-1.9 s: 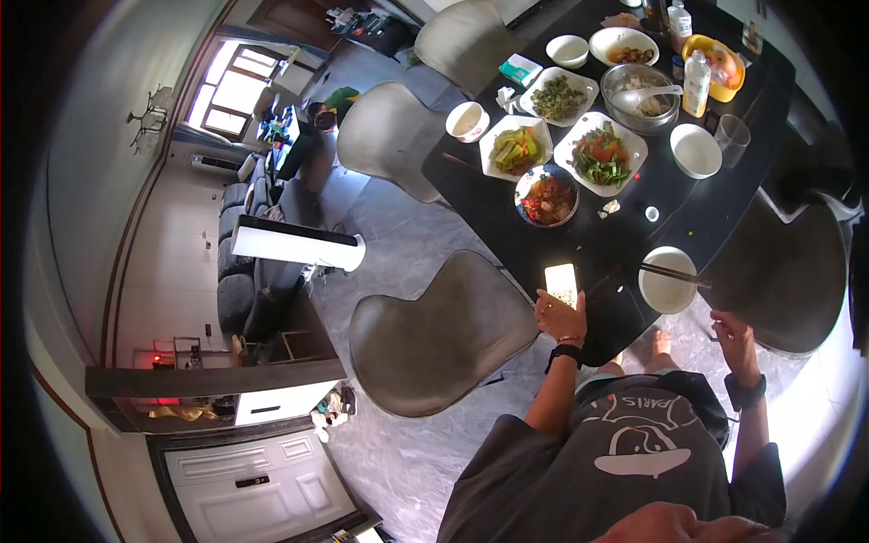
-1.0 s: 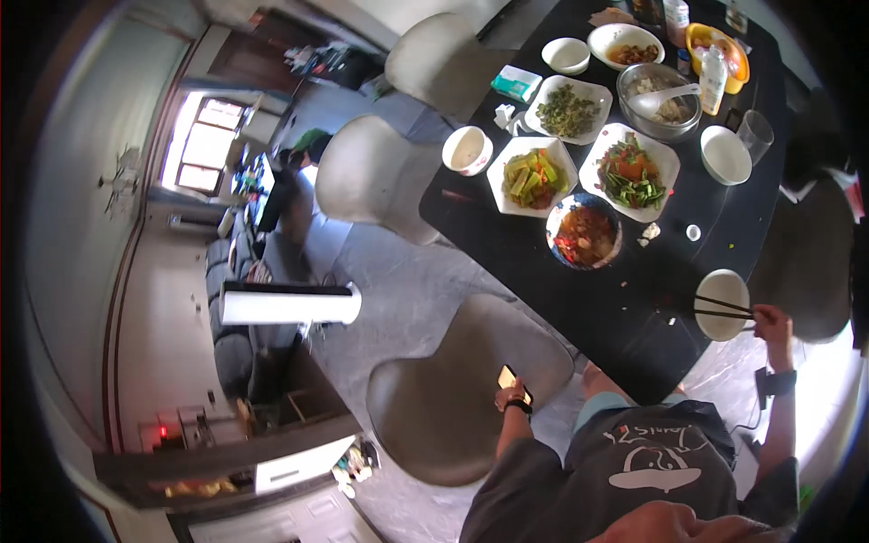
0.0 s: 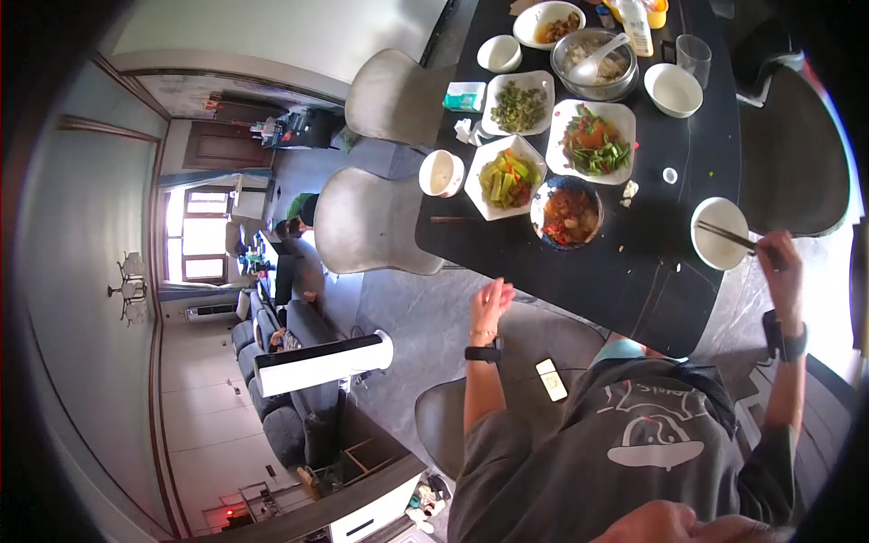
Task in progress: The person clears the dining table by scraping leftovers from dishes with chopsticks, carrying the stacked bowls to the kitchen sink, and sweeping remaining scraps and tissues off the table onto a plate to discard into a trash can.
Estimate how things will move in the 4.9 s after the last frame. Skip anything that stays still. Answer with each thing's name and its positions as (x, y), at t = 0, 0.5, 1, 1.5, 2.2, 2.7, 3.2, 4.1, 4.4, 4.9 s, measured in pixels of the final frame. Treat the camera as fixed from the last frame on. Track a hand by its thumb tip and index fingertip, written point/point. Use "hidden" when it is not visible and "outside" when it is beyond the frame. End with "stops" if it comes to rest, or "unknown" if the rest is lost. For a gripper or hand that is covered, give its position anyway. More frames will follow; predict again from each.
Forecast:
pair of dark chopsticks: (736, 239) (746, 272) (730, 297) (715, 347) (724, 296) (638, 211) (553, 280) (546, 262) (566, 259) (569, 272)
large round white bowl: (550, 26) (550, 26) (550, 26) (548, 24) (509, 4) (478, 137) (518, 216) (519, 215) (515, 216) (511, 214)
left hand: (499, 282)/(504, 283) (405, 130)/(413, 125) (522, 55)/(528, 60) (536, 35)/(552, 44) (509, 24)/(520, 23) (463, 179)/(475, 173) (511, 254)/(507, 235) (505, 252)/(480, 228) stops
right hand: (763, 251)/(765, 248) (755, 281)/(751, 278) (741, 339)/(747, 328) (710, 394)/(725, 389) (726, 337)/(735, 324) (674, 228)/(660, 214) (558, 288)/(549, 272) (555, 276)/(548, 256) (567, 270)/(561, 249) (579, 282)/(567, 261)

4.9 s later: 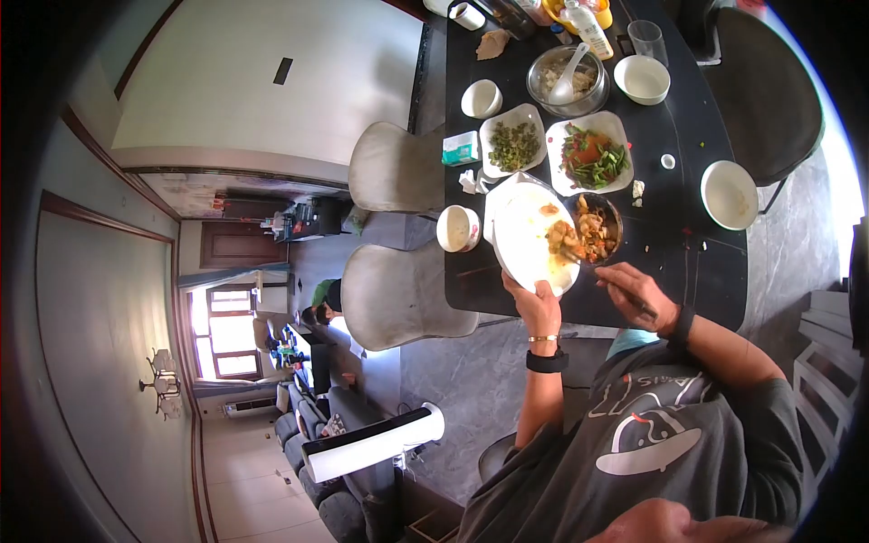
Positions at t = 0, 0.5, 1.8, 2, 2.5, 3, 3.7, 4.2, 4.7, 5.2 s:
pair of dark chopsticks: (607, 281) (626, 272) (611, 300) (633, 284) (739, 204) (734, 246) (705, 232) (699, 230) (688, 219) (660, 257)
large round white bowl: (536, 242) (530, 245) (528, 282) (531, 297) (631, 309) (675, 271) (674, 261) stops
square white plate for green beans and chili: (589, 153) (589, 153) (589, 153) (589, 153) (589, 153) (589, 153) (589, 153) (590, 154) (590, 152) (537, 212)
left hand: (538, 282)/(505, 264) (534, 286)/(502, 272) (535, 321)/(516, 307) (533, 336)/(534, 320) (605, 342)/(613, 331) (652, 298)/(658, 291) (524, 191)/(528, 191) (560, 170)/(552, 181) (557, 165)/(549, 175) (504, 246)/(508, 241)
right hand: (619, 288)/(602, 271) (625, 274)/(612, 260) (627, 310)/(613, 298) (656, 285)/(638, 279) (779, 205)/(753, 194) (766, 243)/(753, 237) (736, 227)/(723, 224) (721, 228)/(712, 228) (710, 222)/(705, 219) (650, 255)/(638, 248)

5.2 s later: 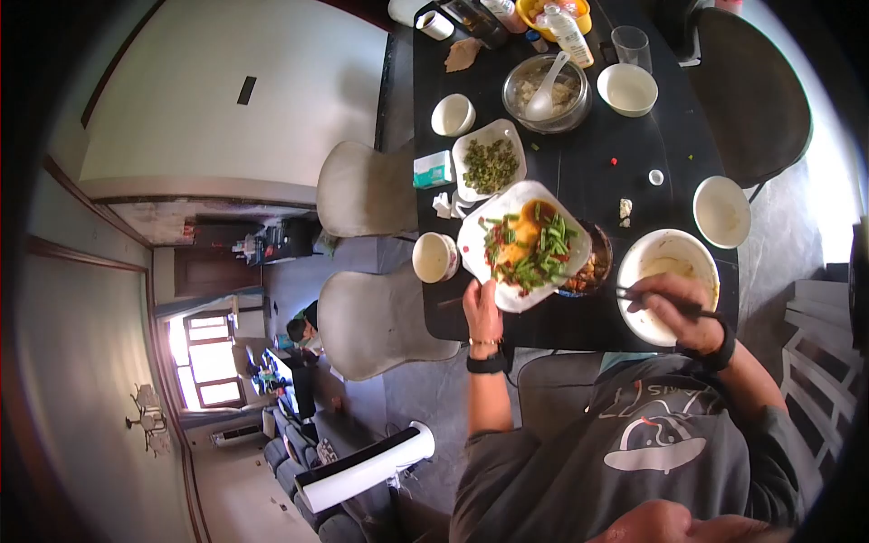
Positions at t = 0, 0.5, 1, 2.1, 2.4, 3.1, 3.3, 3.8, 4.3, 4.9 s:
pair of dark chopsticks: (663, 303) (611, 346) (620, 329) (603, 325) (616, 305) (616, 318) (576, 357) (583, 324) (610, 318) (626, 304)
square white plate for green beans and chili: (524, 246) (525, 317) (528, 314) (530, 321) (529, 325) (530, 328) (537, 326) (538, 332) stops
left hand: (489, 281)/(493, 275) (505, 354)/(508, 349) (506, 345)/(510, 340) (504, 345)/(505, 362) (503, 349)/(506, 363) (506, 354)/(509, 361) (509, 352)/(513, 364) (515, 353)/(519, 365) stops
right hand: (652, 301)/(640, 293) (618, 351)/(606, 343) (632, 332)/(618, 324) (616, 331)/(602, 323) (629, 309)/(617, 299) (616, 318)/(605, 310) (589, 360)/(574, 352) (590, 328)/(579, 317) (618, 323)/(606, 311) (626, 303)/(619, 291)

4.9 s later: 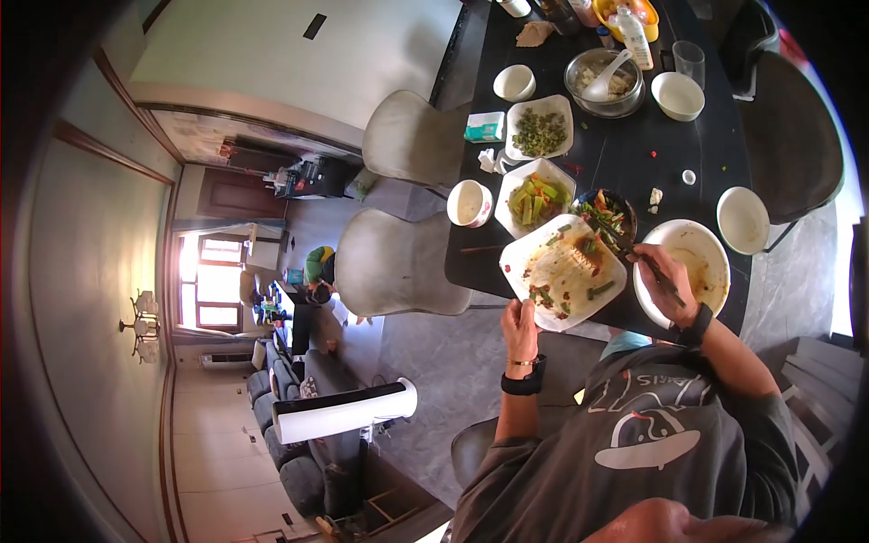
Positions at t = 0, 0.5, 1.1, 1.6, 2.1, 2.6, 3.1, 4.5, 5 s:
pair of dark chopsticks: (644, 263) (651, 264) (619, 303) (634, 307) (624, 280) (640, 274) (772, 216) (753, 246) (761, 274)
square white plate for green beans and chili: (563, 271) (565, 272) (557, 268) (548, 265) (544, 267) (538, 272) (570, 271) (599, 285) (564, 296)
small white rice bowl: (743, 220) (743, 220) (743, 220) (743, 220) (743, 220) (743, 220) (743, 220) (718, 251) (686, 283)
left hand: (529, 300)/(532, 308) (530, 302)/(533, 306) (524, 298)/(526, 313) (519, 299)/(523, 300) (515, 301)/(521, 300) (508, 305)/(514, 307) (532, 308)/(535, 301) (559, 317)/(561, 323) (531, 335)/(535, 343)
right hand: (644, 263)/(639, 250) (647, 260)/(642, 248) (628, 308)/(614, 295) (642, 314)/(626, 309) (637, 285)/(622, 274) (651, 280)/(636, 267) (804, 209)/(778, 208) (748, 243)/(750, 246) (714, 260)/(723, 249)

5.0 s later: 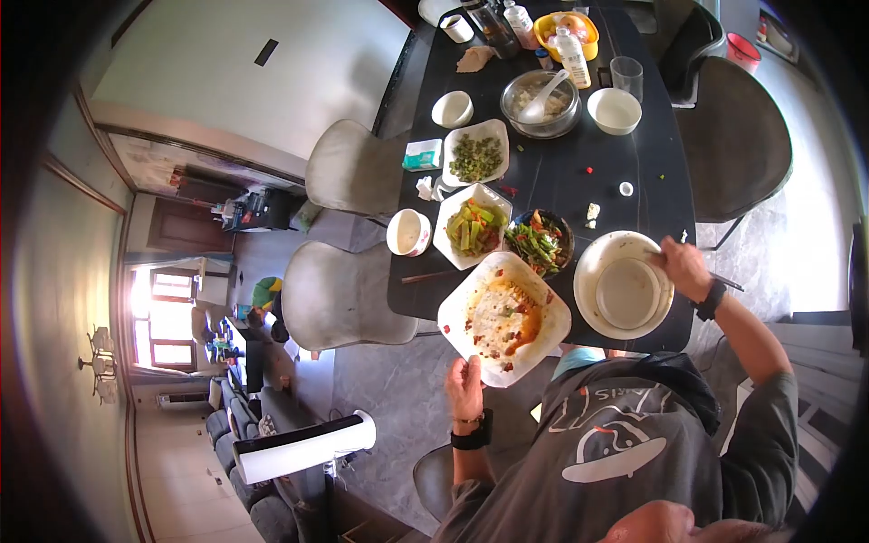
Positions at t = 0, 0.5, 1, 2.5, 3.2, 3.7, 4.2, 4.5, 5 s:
pair of dark chopsticks: (706, 273) (705, 268) (767, 264) (716, 306) (693, 314) (734, 397) (713, 428) (700, 444) (720, 334)
large round white bowl: (623, 285) (658, 278) (716, 253) (638, 280) stops
square white plate for green beans and chili: (504, 318) (515, 306) (638, 280) (630, 275) stops
small white rice bowl: (629, 292) (654, 286) (715, 256) (634, 290) stops
white bowl with red pattern: (409, 232) (409, 232) (409, 232) (426, 219) (637, 286) stops
small white ribbed bowl: (452, 110) (452, 110) (452, 110) (452, 110) (452, 110) (452, 110) (451, 106) (461, 103) (624, 268)
left hand: (475, 358)/(480, 366) (481, 345)/(480, 358) (602, 293)/(592, 301) (411, 234)/(423, 235) (604, 270)/(599, 253) (425, 134)/(428, 138) (445, 119)/(448, 126) (444, 117)/(446, 126) (594, 256)/(586, 259)
right hand: (655, 266)/(664, 254) (702, 277)/(704, 285) (758, 269)/(756, 278) (709, 294)/(706, 314) (686, 305)/(685, 326) (729, 395)/(722, 404) (683, 498)/(677, 503) (695, 438)/(687, 451) (713, 325)/(711, 339)

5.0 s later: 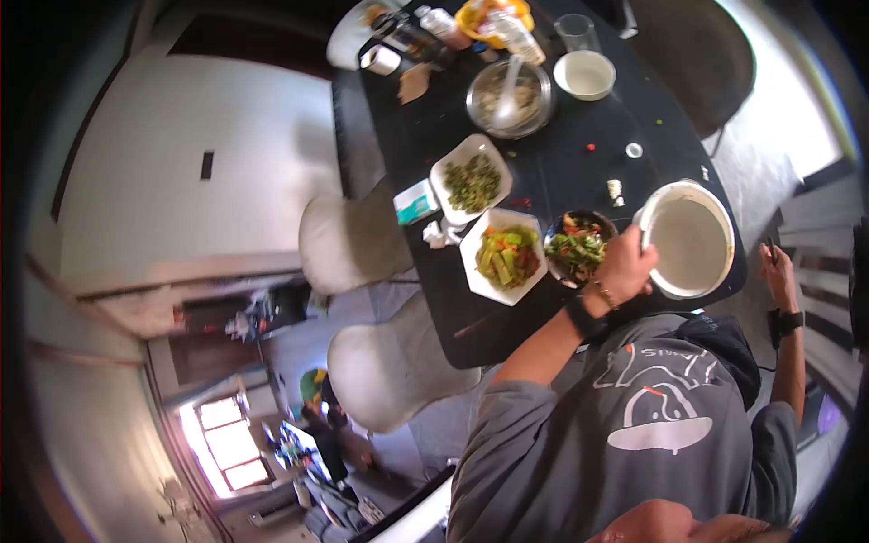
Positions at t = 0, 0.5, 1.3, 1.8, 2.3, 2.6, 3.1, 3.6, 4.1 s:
pair of dark chopsticks: (773, 252) (745, 230) (762, 247) (768, 260) (761, 259) (765, 257) (777, 297) (773, 335) (772, 315)
hexagonal white dish of celery: (505, 255) (505, 255) (505, 255) (505, 255) (505, 257) (464, 253) (411, 147) (427, 112) (482, 182)
left hand: (655, 246)/(646, 251) (657, 250)/(643, 253) (456, 212)/(461, 216) (443, 224)/(453, 235) (479, 285)/(487, 285) (442, 288)/(448, 288) (413, 175)/(418, 174) (420, 144)/(425, 145) (453, 229)/(462, 224)
right hand: (764, 247)/(766, 261) (734, 228)/(732, 234) (752, 240)/(751, 252) (758, 255)/(758, 266) (751, 254)/(751, 268) (755, 255)/(754, 268) (769, 292)/(764, 304) (766, 328)/(761, 341) (764, 308)/(759, 321)

